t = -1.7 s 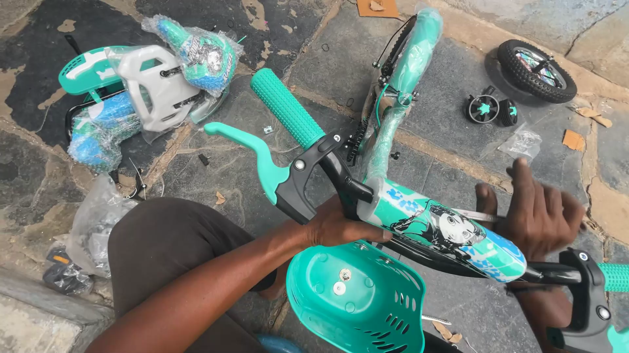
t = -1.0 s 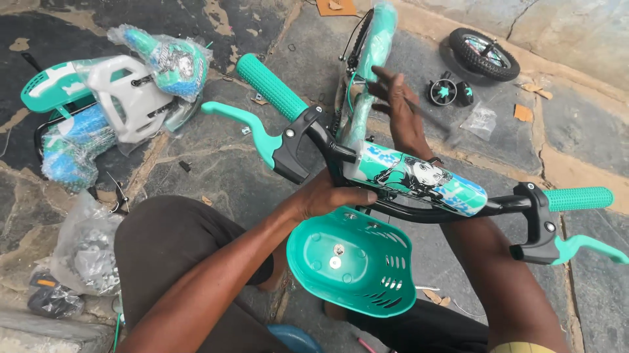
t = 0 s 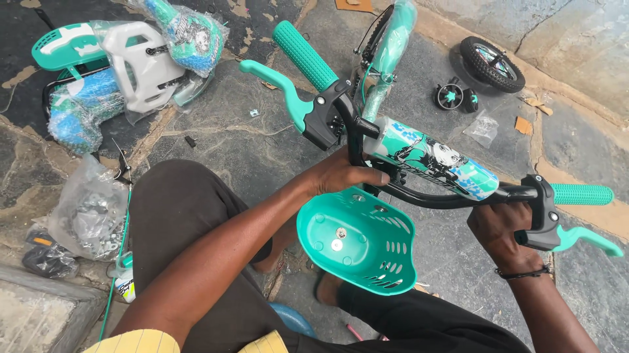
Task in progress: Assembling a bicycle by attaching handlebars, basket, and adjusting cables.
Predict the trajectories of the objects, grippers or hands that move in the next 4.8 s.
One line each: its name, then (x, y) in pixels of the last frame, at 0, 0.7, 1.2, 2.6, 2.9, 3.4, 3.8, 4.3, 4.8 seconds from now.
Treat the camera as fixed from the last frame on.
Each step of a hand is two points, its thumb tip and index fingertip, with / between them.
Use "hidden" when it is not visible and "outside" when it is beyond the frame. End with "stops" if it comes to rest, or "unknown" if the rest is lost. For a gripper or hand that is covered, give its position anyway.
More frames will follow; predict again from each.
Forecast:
silver L-shaped socket wrench: hidden hidden (409, 105) (495, 165) (493, 178) (490, 200) (512, 156) (402, 95) (433, 119)
teal children's bicycle with basket: (385, 155) (386, 154) (390, 156) (397, 147) (397, 143) (395, 147) stops
left hand: (382, 182)/(394, 163) (387, 179)/(391, 171) (389, 176)/(395, 161) (391, 174)/(399, 162) (388, 171)/(397, 160) (386, 174)/(399, 160) (385, 174)/(398, 154) (384, 175)/(394, 159) (389, 189)/(404, 154)
right hand: (483, 202)/(477, 193) (468, 173)/(476, 153) (397, 88)/(387, 94) (478, 193)/(457, 199) (479, 200)/(479, 200) (466, 191)/(467, 170) (461, 163)/(463, 126) (385, 87)/(389, 89) (434, 149)/(428, 138)

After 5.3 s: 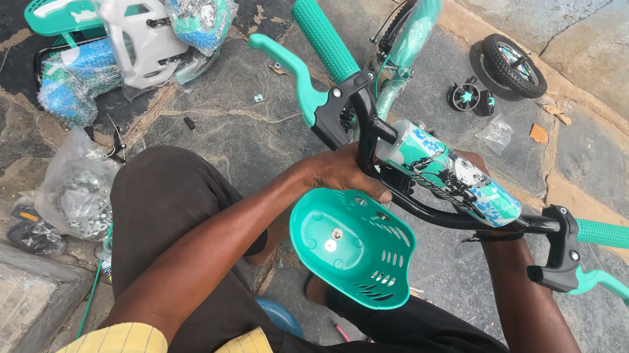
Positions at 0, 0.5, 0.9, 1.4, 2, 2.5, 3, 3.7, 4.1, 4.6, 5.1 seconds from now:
silver L-shaped socket wrench: (438, 134) (433, 134) (434, 131) (501, 144) (467, 130) (476, 142) (486, 154) (455, 129) (485, 161) (439, 77) hidden
teal children's bicycle with basket: (395, 159) (396, 160) (395, 159) (395, 161) (396, 167) (394, 169) (396, 165) (401, 163) (403, 166) (402, 159) (407, 152)
left hand: (384, 202)/(408, 165) (385, 199)/(405, 171) (384, 199)/(406, 171) (384, 201)/(401, 177) (384, 206)/(403, 182) (383, 208)/(401, 185) (384, 207)/(404, 185) (393, 203)/(401, 189) (390, 206)/(408, 184) (391, 192)/(404, 174) (389, 199)/(408, 179)
right hand: (440, 163)/(434, 149) (438, 179)/(433, 166) (442, 167)/(437, 154) (489, 146)/(479, 143) (426, 160)/(436, 117) (447, 159)/(443, 124) (468, 161)/(477, 124) (446, 137)/(444, 108) (471, 162)/(485, 135) (427, 114)/(414, 95) (469, 206)/(473, 205)

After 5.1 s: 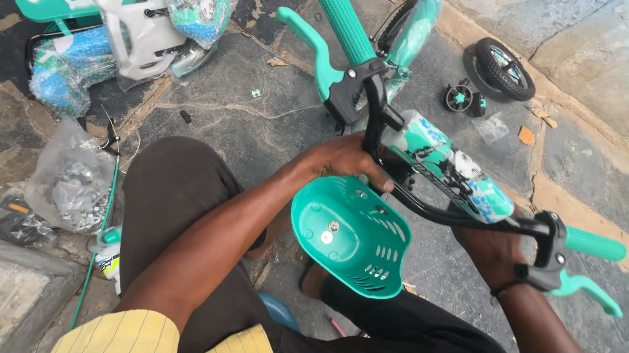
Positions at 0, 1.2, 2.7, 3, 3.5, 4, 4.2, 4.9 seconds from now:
silver L-shaped socket wrench: hidden (498, 201) (489, 189) (453, 130) (456, 95) (474, 141) (497, 180) (477, 151)
teal children's bicycle with basket: (399, 149) (398, 157) (391, 165) (394, 165) (397, 161) (403, 161) (404, 153) (402, 152)
left hand: (382, 195)/(400, 176) (382, 199)/(397, 181) (381, 199)/(394, 185) (379, 202)/(393, 185) (382, 199)/(393, 182) (389, 200)/(400, 181) (389, 198)/(408, 179) (387, 207)/(402, 181)
right hand: (458, 204)/(461, 202) (455, 194)/(470, 169) (448, 197)/(463, 163) (432, 156)/(430, 126) (433, 132)/(418, 108) (449, 150)/(458, 134) (454, 175)/(472, 166) (450, 166)/(460, 137)

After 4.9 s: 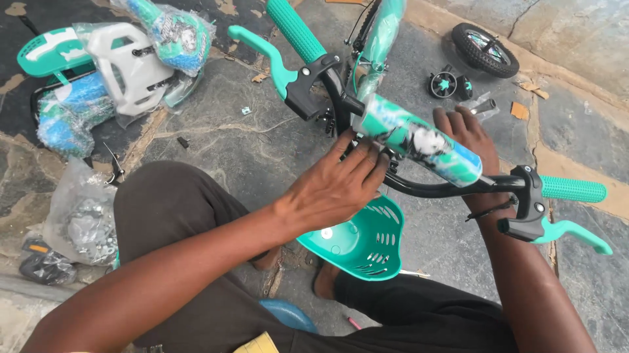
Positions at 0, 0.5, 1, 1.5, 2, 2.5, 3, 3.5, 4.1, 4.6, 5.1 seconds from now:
silver L-shaped socket wrench: (457, 122) (440, 110) (425, 95) (423, 107) (462, 122) (410, 106) (427, 116) (456, 123) (420, 172) (415, 183) (422, 144)
teal children's bicycle with basket: (374, 129) (392, 146) (393, 151) (396, 152) (391, 141) (395, 152) (397, 148) (418, 137) (375, 127) (375, 130) (400, 136)
left hand: (370, 184)/(378, 157) (383, 171)/(387, 166) (386, 181)/(387, 174) (407, 206)/(387, 185) (406, 199)/(396, 168) (409, 200)/(394, 172) (414, 200)/(396, 177) (394, 182)/(394, 161) (352, 166)/(358, 148) (353, 157)/(360, 141) (375, 180)/(385, 158)
right hand: (435, 141)/(439, 111) (440, 115)/(426, 93) (421, 110)/(411, 86) (398, 96)/(418, 97) (441, 108)/(461, 120) (387, 100)/(399, 86) (413, 92)/(427, 114) (443, 125)/(469, 136) (421, 161)/(407, 166) (410, 174)/(400, 178) (442, 150)/(459, 141)

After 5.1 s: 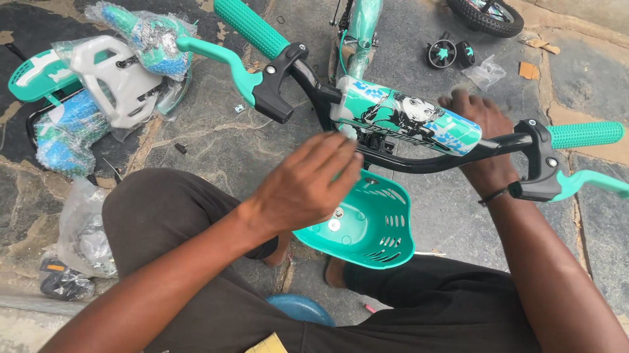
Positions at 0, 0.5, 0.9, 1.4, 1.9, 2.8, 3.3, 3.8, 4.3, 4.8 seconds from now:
silver L-shaped socket wrench: (409, 118) (409, 70) (406, 81) (437, 102) (434, 86) (411, 104) (456, 129) (390, 106) (397, 106) hidden
teal children's bicycle with basket: (366, 118) (367, 128) (363, 133) (366, 132) (364, 123) (363, 146) (361, 134) (354, 142) (356, 150) (361, 133)
left hand: (348, 170)/(354, 145) (364, 159)/(371, 147) (381, 181)/(376, 155) (377, 170)/(378, 164) (385, 186)/(373, 157) (379, 189)/(365, 178) (381, 190)/(368, 160) (375, 193)/(365, 170) (378, 196)/(362, 181) (376, 194)/(366, 165)
right hand: (434, 121)/(452, 107) (384, 78)/(393, 61) (401, 112)/(399, 79) (426, 120)/(435, 102) (436, 85)/(443, 63) (400, 120)/(419, 96) (440, 137)/(454, 104) (396, 95)/(397, 82) (394, 119)/(411, 93) (431, 151)/(441, 141)

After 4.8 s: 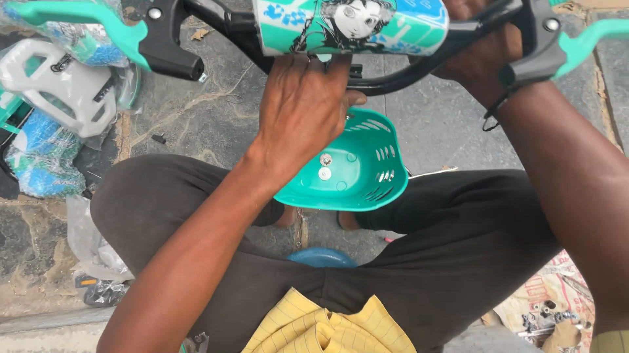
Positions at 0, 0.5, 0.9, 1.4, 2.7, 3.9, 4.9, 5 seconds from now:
silver L-shaped socket wrench: hidden hidden hidden (510, 27) (492, 47) outside outside outside
teal children's bicycle with basket: (324, 31) (321, 27) (310, 41) (310, 44) (310, 44) (321, 56) (308, 32) (307, 37)
left hand: (360, 98)/(340, 67) (361, 100)/(337, 60) (352, 116)/(340, 84) (291, 103)/(283, 96) outside (357, 111)/(337, 87) (363, 98)/(341, 66) (361, 100)/(337, 69)
right hand: (414, 33)/(422, 15) (425, 28)/(422, 12) (423, 24)/outside (492, 36)/(484, 39) (478, 56)/(473, 62) outside (401, 25)/outside (403, 23)/outside

